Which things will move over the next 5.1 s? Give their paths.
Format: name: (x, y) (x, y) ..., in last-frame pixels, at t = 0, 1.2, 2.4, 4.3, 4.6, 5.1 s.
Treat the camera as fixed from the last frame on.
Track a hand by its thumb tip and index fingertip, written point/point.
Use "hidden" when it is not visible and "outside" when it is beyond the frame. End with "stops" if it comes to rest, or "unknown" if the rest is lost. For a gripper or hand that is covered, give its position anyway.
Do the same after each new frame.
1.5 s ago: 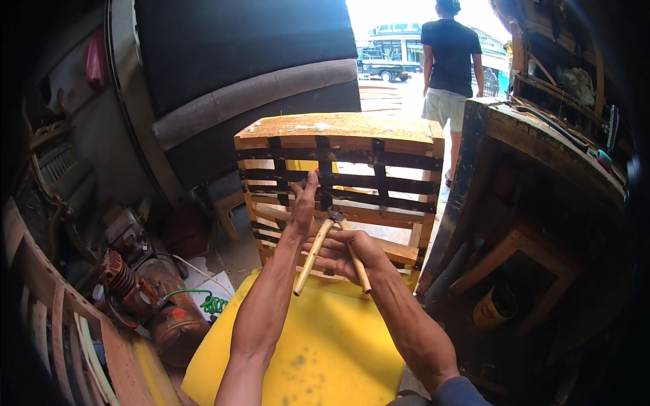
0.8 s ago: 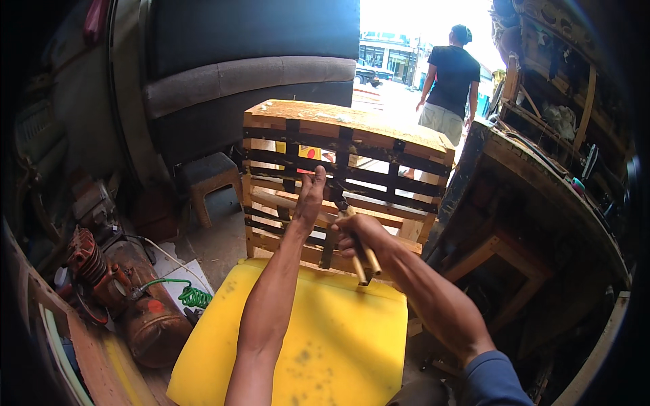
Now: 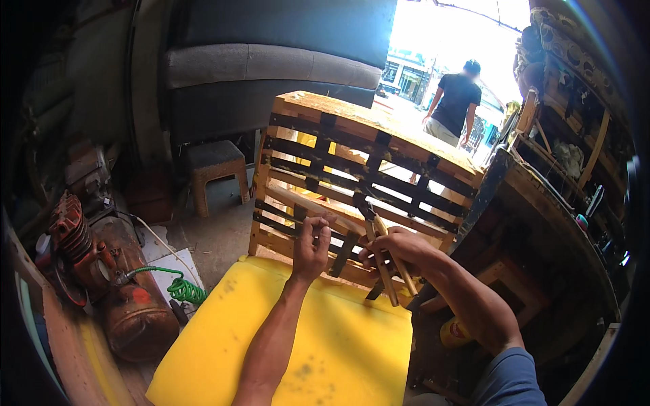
pincers with pale yellow handles: (382, 247) (357, 245) (403, 221) (395, 230) (390, 219) (391, 221)
left hand: (329, 228)/(326, 223) (367, 194)/(355, 204) (321, 223)/(326, 222) (329, 230)/(333, 234) (330, 223)/(337, 232) (313, 214)/(325, 229)
right hand: (370, 247)/(367, 249) (355, 228)/(344, 234) (419, 228)/(419, 220) (390, 231)/(390, 226) (384, 208)/(389, 217) (393, 236)/(399, 227)

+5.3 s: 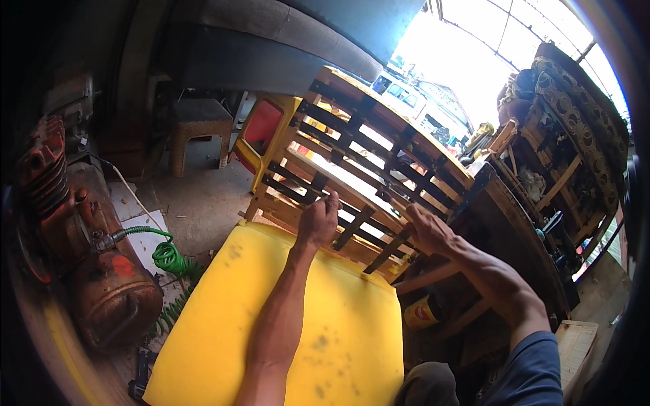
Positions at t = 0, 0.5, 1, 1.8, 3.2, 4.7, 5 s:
pincers with pale yellow handles: (404, 207) (414, 215) (399, 206) (423, 217) (384, 244) (342, 209) (338, 182)
wooden chair frame with yellow foam seat: (320, 249) (320, 249) (320, 249) (320, 249) (312, 214) (318, 219) (318, 219)
left hand: (334, 192)/(335, 209) (339, 203)/(335, 217) (340, 202)/(338, 211) (337, 205)/(328, 219) (271, 353)/(244, 380) (327, 174)/(319, 160) (320, 149)/(311, 132)
right hand: (412, 226)/(410, 211) (414, 224)/(407, 215) (398, 211)/(397, 213) (429, 228)/(429, 213) (388, 254)/(390, 249) (342, 218)/(346, 215) (349, 199)/(347, 188)

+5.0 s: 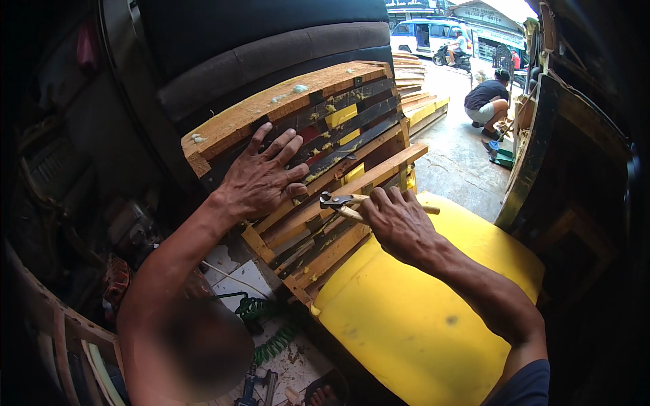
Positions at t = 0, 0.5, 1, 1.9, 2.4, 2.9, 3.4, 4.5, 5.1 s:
pincers with pale yellow handles: (357, 206) (343, 188) (386, 169) (364, 194) (354, 191) (349, 183) (354, 177) (354, 187) (369, 218)
left hand: (307, 190)/(305, 167) (322, 179)/(305, 173) (321, 169)/(304, 162) (324, 189)/(306, 182) (322, 176)/(313, 183) (325, 178)/(321, 177) (332, 189)/(308, 181) (327, 182)/(310, 182) (301, 187)/(290, 182)
right hand: (376, 220)/(372, 208) (352, 197)/(353, 174) (345, 192)/(349, 182) (378, 204)/(370, 188) (352, 194)/(347, 176) (353, 181)/(355, 165) (366, 167)/(365, 151) (387, 190)/(367, 174) (377, 231)/(381, 232)

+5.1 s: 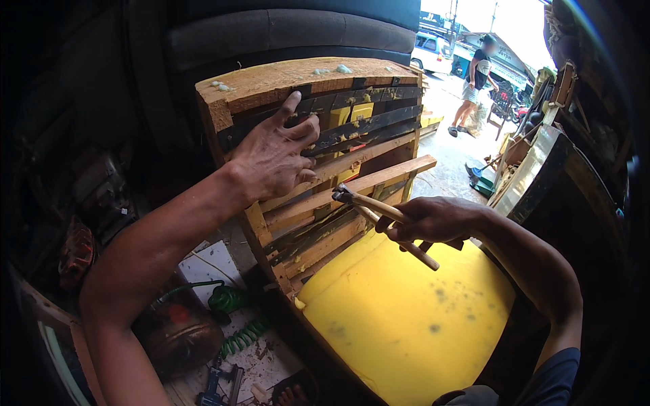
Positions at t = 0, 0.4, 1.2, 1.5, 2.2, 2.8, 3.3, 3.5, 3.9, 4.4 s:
pincers with pale yellow handles: (382, 218) (360, 208) (362, 177) (364, 177) (359, 197) (363, 190) (365, 195) (365, 204) (351, 203) (376, 165)
right hand: (391, 233)/(389, 234) (349, 206)/(367, 219) (387, 177)/(373, 163) (396, 169)/(383, 160) (396, 212)/(389, 201) (388, 203)/(399, 199) (389, 205)/(386, 198) (378, 218)/(380, 217) (356, 219)/(376, 228) (398, 165)/(380, 160)

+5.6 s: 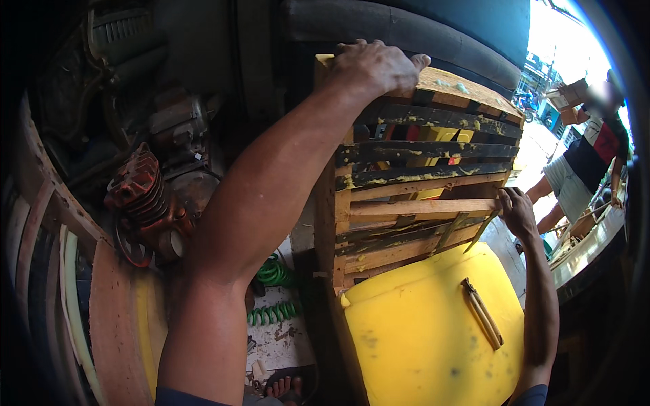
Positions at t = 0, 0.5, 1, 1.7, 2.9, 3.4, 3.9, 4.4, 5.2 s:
pincers with pale yellow handles: (482, 313) (482, 313) (482, 313) (482, 313) (490, 315) (493, 329) (473, 363) (479, 360) (481, 359)
wooden slat with black straps: (427, 208) (433, 230) (428, 269) (377, 328) (470, 257) (332, 326) (302, 344) (312, 346) (301, 349)
left hand: (423, 56)/(388, 63) (430, 64)/(395, 61) (426, 64)/(392, 70) (421, 62)/(390, 76) (481, 287)/(452, 287) (340, 367)/(306, 358) (303, 376)/(274, 372) (308, 374)/(278, 374) (295, 377)/(258, 371)
right hand: (501, 195)/(503, 193) (525, 238)/(523, 245) (508, 328)/(513, 333) outside (468, 333)/(488, 315) (479, 340)/(467, 337) (471, 364)/(469, 347) (482, 356)/(484, 354) (478, 353)/(482, 347)

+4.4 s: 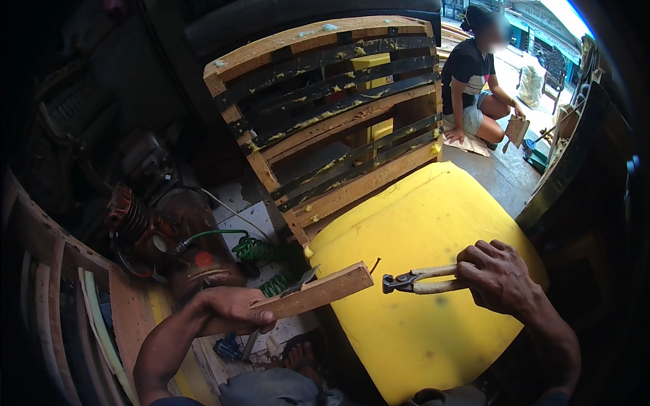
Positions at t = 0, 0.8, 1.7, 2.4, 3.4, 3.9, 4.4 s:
pincers with pale yellow handles: (432, 279) (423, 279) (443, 289) (450, 333) (479, 330) (474, 350) (471, 362)
wooden slat with black straps: (289, 303) (290, 310) (292, 325) (304, 360) (325, 329) (307, 350) (304, 352)
left hand: (269, 321)/(259, 333) (266, 329)/(245, 334) (241, 320)/(265, 307) (245, 339)/(229, 368) (270, 320)/(245, 339) (257, 316)/(222, 338) (267, 319)/(242, 343)
right hand: (462, 278)/(462, 275) (453, 275)/(453, 266) (457, 279)/(471, 262) (470, 330)/(483, 324) (503, 329)/(508, 317) (486, 347)/(498, 333) (473, 368)/(486, 359)

